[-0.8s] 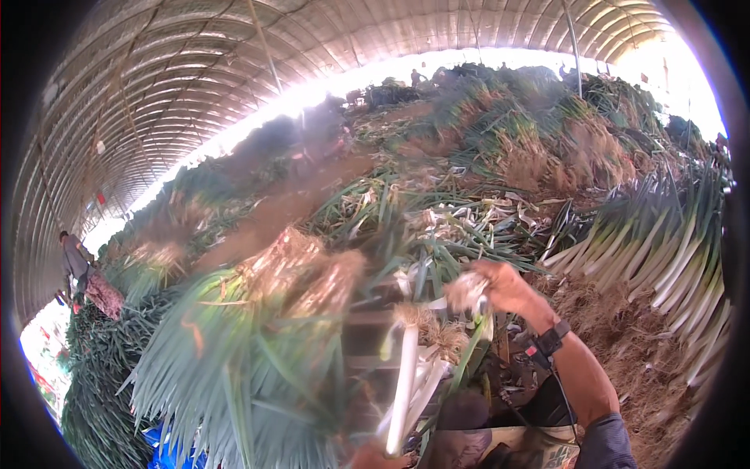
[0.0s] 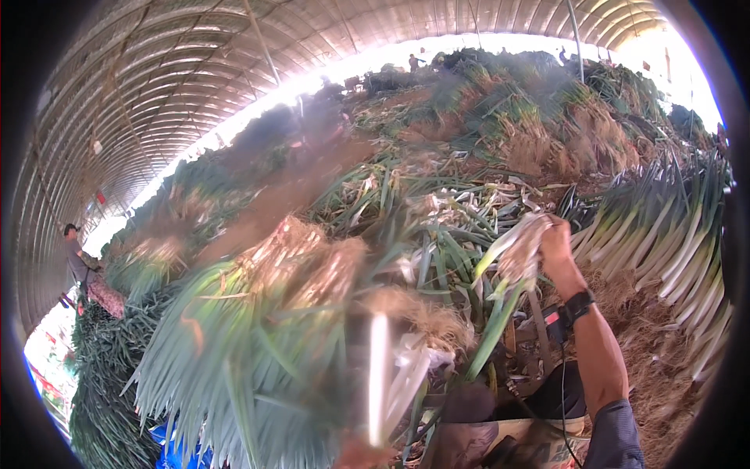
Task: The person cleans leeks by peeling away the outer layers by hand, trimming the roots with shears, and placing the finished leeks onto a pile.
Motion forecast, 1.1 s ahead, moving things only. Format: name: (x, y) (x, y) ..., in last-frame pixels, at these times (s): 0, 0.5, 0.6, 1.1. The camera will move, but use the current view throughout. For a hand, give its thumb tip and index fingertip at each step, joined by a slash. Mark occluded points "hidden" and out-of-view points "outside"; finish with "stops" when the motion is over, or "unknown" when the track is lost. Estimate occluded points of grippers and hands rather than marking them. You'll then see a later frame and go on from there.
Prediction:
bunch of white-stalked leeks: (391, 378) (349, 366) (360, 362) (374, 388)
handful of leek skins and outer leaves: (517, 256) (437, 346) (416, 358) (481, 284)
left hand: (358, 463)/(370, 436) (364, 440)/(361, 423) (373, 439)/(366, 423) (382, 461)/(369, 437)
right hand: (531, 226)/(523, 216) (438, 318)/(429, 303) (420, 337)/(416, 310) (489, 261)/(490, 264)

